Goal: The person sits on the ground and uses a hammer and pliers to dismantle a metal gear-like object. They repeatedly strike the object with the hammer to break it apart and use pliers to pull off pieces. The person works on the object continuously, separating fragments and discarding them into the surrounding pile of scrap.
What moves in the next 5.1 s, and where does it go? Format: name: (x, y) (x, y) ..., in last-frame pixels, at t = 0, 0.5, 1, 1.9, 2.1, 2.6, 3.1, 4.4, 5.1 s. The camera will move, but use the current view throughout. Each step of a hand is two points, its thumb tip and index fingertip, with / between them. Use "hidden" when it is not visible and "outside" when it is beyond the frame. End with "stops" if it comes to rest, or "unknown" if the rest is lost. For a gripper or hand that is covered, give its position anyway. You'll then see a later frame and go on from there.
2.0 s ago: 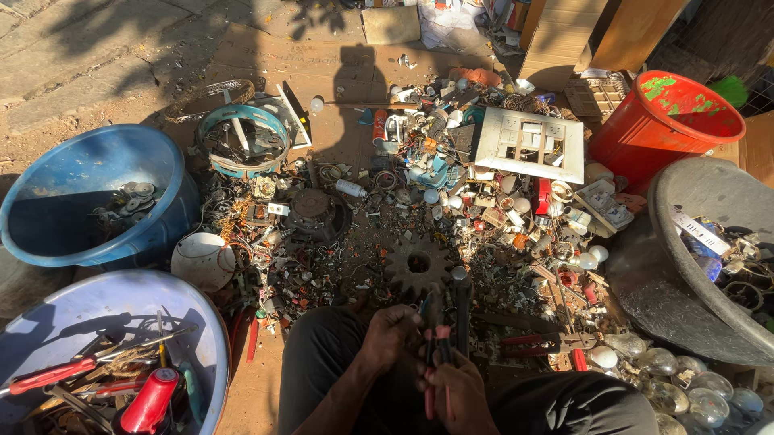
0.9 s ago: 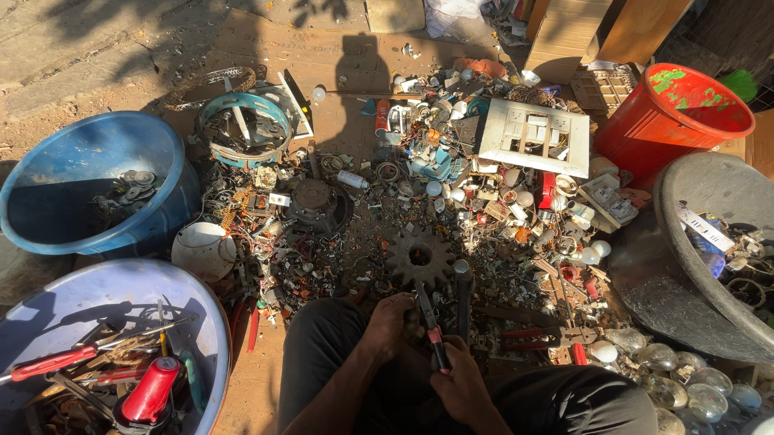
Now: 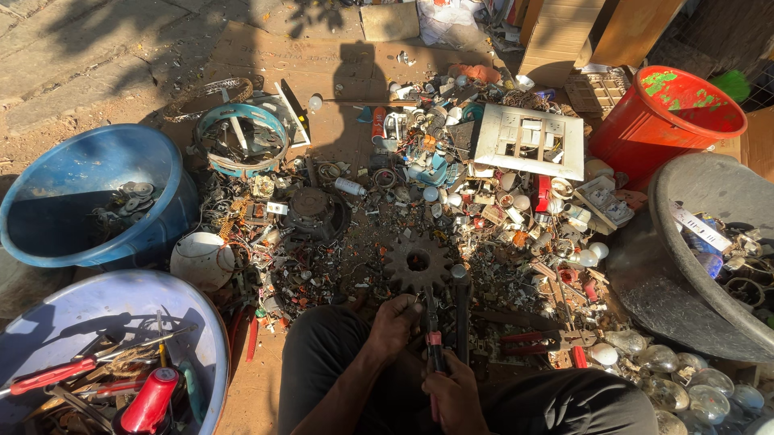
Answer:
red and black handled pliers: (434, 340) (520, 311) (445, 344) (428, 355) (427, 352) (426, 355) (424, 359) (425, 348) (420, 354)
small metal scrap part: (418, 306) (414, 321) (417, 305) (391, 300) (391, 301) (384, 292) (390, 294) (401, 290) (400, 290)
left hand: (419, 306)/(420, 319) (417, 323)/(420, 336) (422, 313)/(424, 310) (379, 287)/(382, 283) (381, 289)/(384, 284) (373, 280)/(385, 284) (384, 281)/(386, 283) (398, 283)/(401, 286) (399, 282)/(402, 286)
right hand: (426, 379)/(432, 371) (492, 332)/(494, 313) (458, 388)/(453, 377) (447, 394)/(424, 365) (446, 392)/(425, 367) (439, 394)/(427, 385) (426, 397)/(427, 392) (436, 395)/(421, 376) (437, 396)/(417, 364)

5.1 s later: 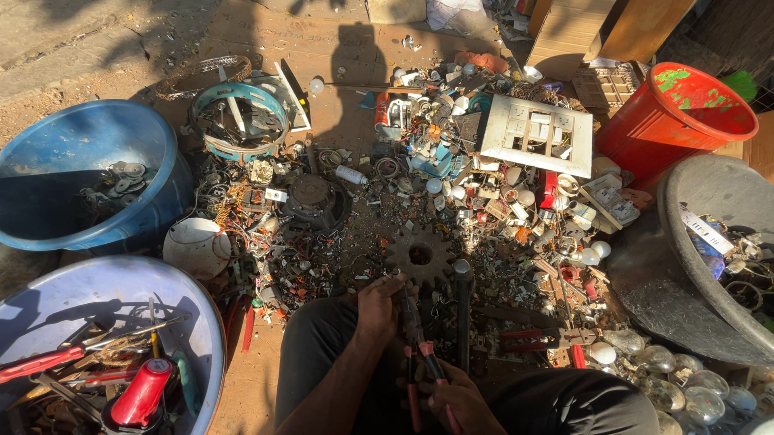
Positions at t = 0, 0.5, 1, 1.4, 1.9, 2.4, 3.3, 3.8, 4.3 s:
red and black handled pliers: (420, 349) (423, 346) (418, 342) (412, 344) (428, 350) (434, 347) (443, 354) stops
small metal scrap part: (400, 284) (404, 287) (399, 285) (392, 287) (377, 271) (408, 274) (452, 325) (469, 328) hidden
left hand: (399, 276)/(402, 280) (405, 281)/(410, 283) (396, 277)/(394, 281) (385, 276)/(385, 278) (370, 252)/(380, 256) (409, 274)/(416, 280) (449, 321)/(452, 333) (413, 306)/(411, 308) (406, 290)/(398, 295)
right hand: (437, 393)/(416, 360) (436, 395)/(415, 367) (420, 383)/(410, 361) (411, 386)/(408, 373) (433, 393)/(420, 364) (435, 360)/(445, 359) (476, 319)/(468, 313) (472, 320)/(462, 320) (716, 394)/(707, 388)

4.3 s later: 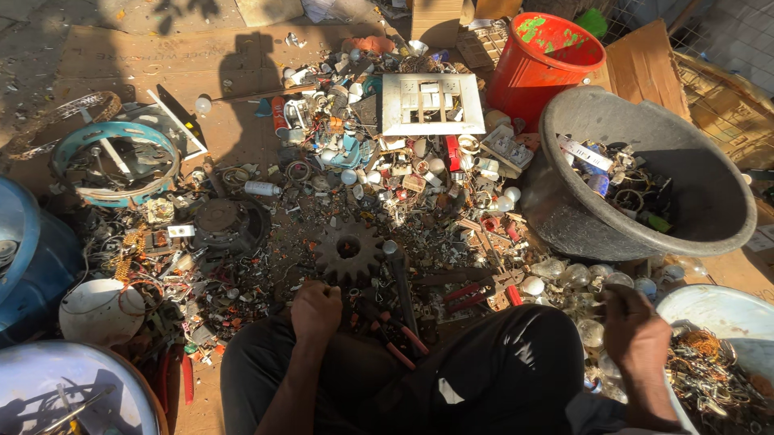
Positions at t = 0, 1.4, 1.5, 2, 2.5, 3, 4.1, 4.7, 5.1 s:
steel hammer: (398, 277) (398, 277) (398, 277) (398, 277) (397, 281) (430, 246) (368, 266) (375, 268) (374, 263)
small brass-tinted component: hidden (389, 220) (370, 246) (330, 271) (331, 262) (333, 267) stops
left hand: (335, 289)/(330, 296) (358, 264)/(357, 258) (355, 261)/(361, 254) (332, 273)/(332, 270) (331, 275)/(329, 258) (333, 277)/(327, 259) (342, 278)/(332, 267) stops
right hand: (611, 299)/(606, 297) (392, 230)/(392, 209) (376, 249)/(376, 223) (374, 299)/(384, 267) (394, 309)/(409, 299) (421, 276)/(425, 273) (372, 288)/(379, 288) stops

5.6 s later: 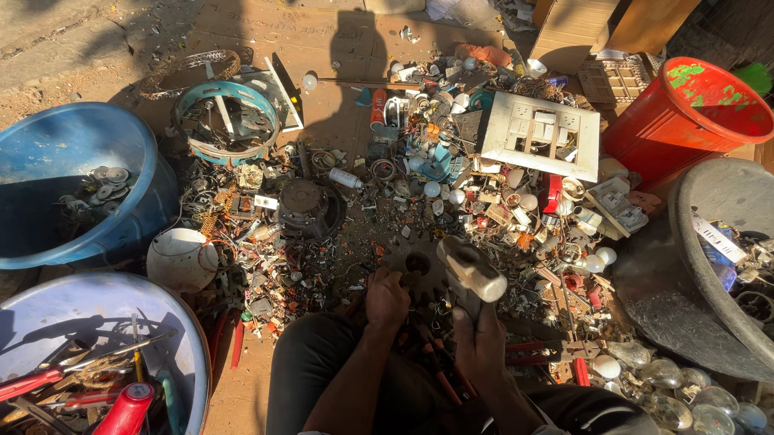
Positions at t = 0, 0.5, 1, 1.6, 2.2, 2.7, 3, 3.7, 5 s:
steel hammer: (470, 290) (505, 308) (479, 283) (466, 330) (451, 354) stops
small brass-tinted component: (406, 279) (410, 280) (413, 278) (421, 278) (451, 321) (446, 317) (442, 318) (461, 313) hidden
left hand: (406, 287)/(400, 274) (407, 287)/(402, 275) (413, 289)/(404, 273) (417, 285)/(414, 270) (447, 325)/(452, 315) (433, 301)/(441, 303) (433, 304)/(437, 302) (354, 268)/(354, 263) (405, 286)/(400, 271)
right hand: (457, 312)/(458, 303) (471, 324)/(468, 312) (464, 314)/(461, 313) (452, 342)/(456, 361) (457, 328)/(458, 311) (471, 325)/(465, 314) (453, 324)/(454, 307) (482, 314)/(474, 302) (507, 304)/(503, 296)

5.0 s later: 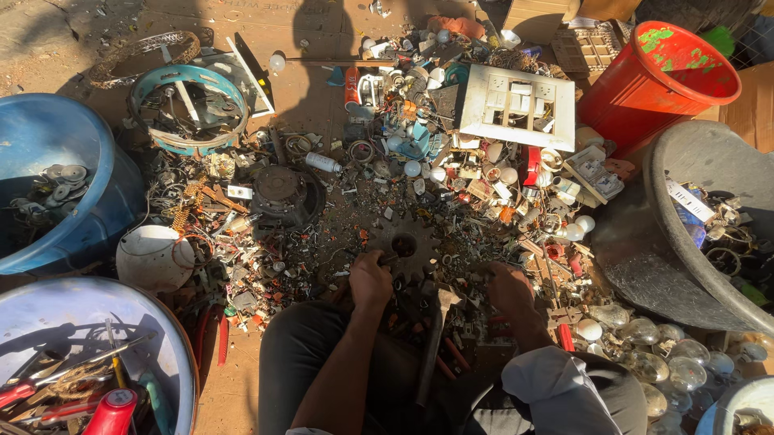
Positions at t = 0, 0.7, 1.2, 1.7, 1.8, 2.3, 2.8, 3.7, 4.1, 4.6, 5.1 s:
steel hammer: (437, 326) (437, 326) (437, 326) (437, 326) (437, 326) (436, 321) (451, 315) (434, 239) (435, 242) (464, 291) (440, 327)
dark flat metal piece: (386, 259) (392, 253) (377, 248) (385, 245) (388, 243) (391, 242) (390, 242) (389, 246) (397, 249) (345, 237) (336, 242)
left hand: (386, 266)/(379, 253) (387, 267)/(381, 251) (365, 246)/(364, 237) (389, 249)/(391, 234) (392, 249)/(392, 229) (395, 248)/(393, 238) (395, 249)/(394, 236) (398, 250)/(396, 242) (397, 249)/(397, 242) (353, 236)/(355, 237) (328, 234)/(333, 232)
right hand: (486, 275)/(482, 268) (404, 243)/(401, 237) (396, 246)/(392, 241) (397, 245)/(392, 238) (398, 246)/(392, 236) (430, 316)/(449, 309) (448, 311)/(446, 313) (449, 281)/(444, 254) (442, 280)/(435, 238) (454, 312)/(469, 287) (429, 343)/(443, 328)

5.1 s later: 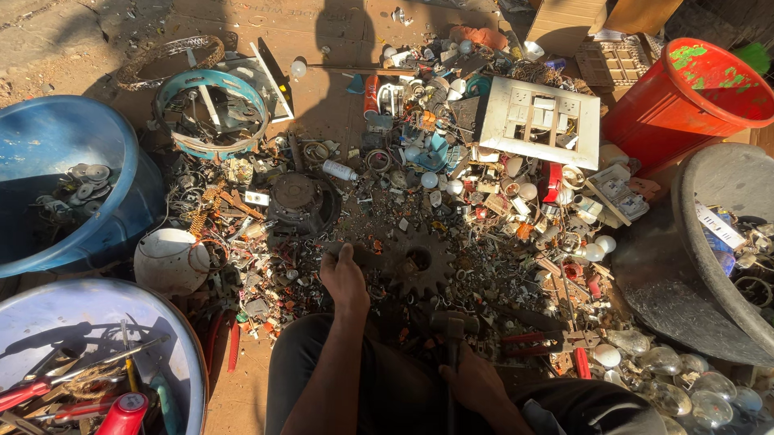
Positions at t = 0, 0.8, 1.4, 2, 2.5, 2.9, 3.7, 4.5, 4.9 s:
steel hammer: (453, 344) (460, 348) (465, 351) (464, 350) (472, 351) (503, 300) (466, 278) (464, 280) (450, 279)
dark flat metal piece: (351, 254) (382, 247) (396, 259) (403, 267) (405, 269) (409, 268) hidden hidden hidden
left hand: (344, 246)/(348, 244) (390, 247)/(384, 248) (407, 267)/(399, 263) (413, 274)/(408, 262) (413, 272)/(404, 271) (417, 273)/(410, 272) (414, 274)/(408, 271) (415, 273)/(409, 275) (411, 274)/(407, 264)
right hand: (444, 364)/(458, 348) (399, 286)/(416, 258) (452, 351)/(460, 327) (447, 356)/(465, 339) (460, 344)/(456, 352) (482, 342)/(506, 299) (473, 328)/(480, 275) (474, 324)/(479, 272) (461, 311)/(468, 262)

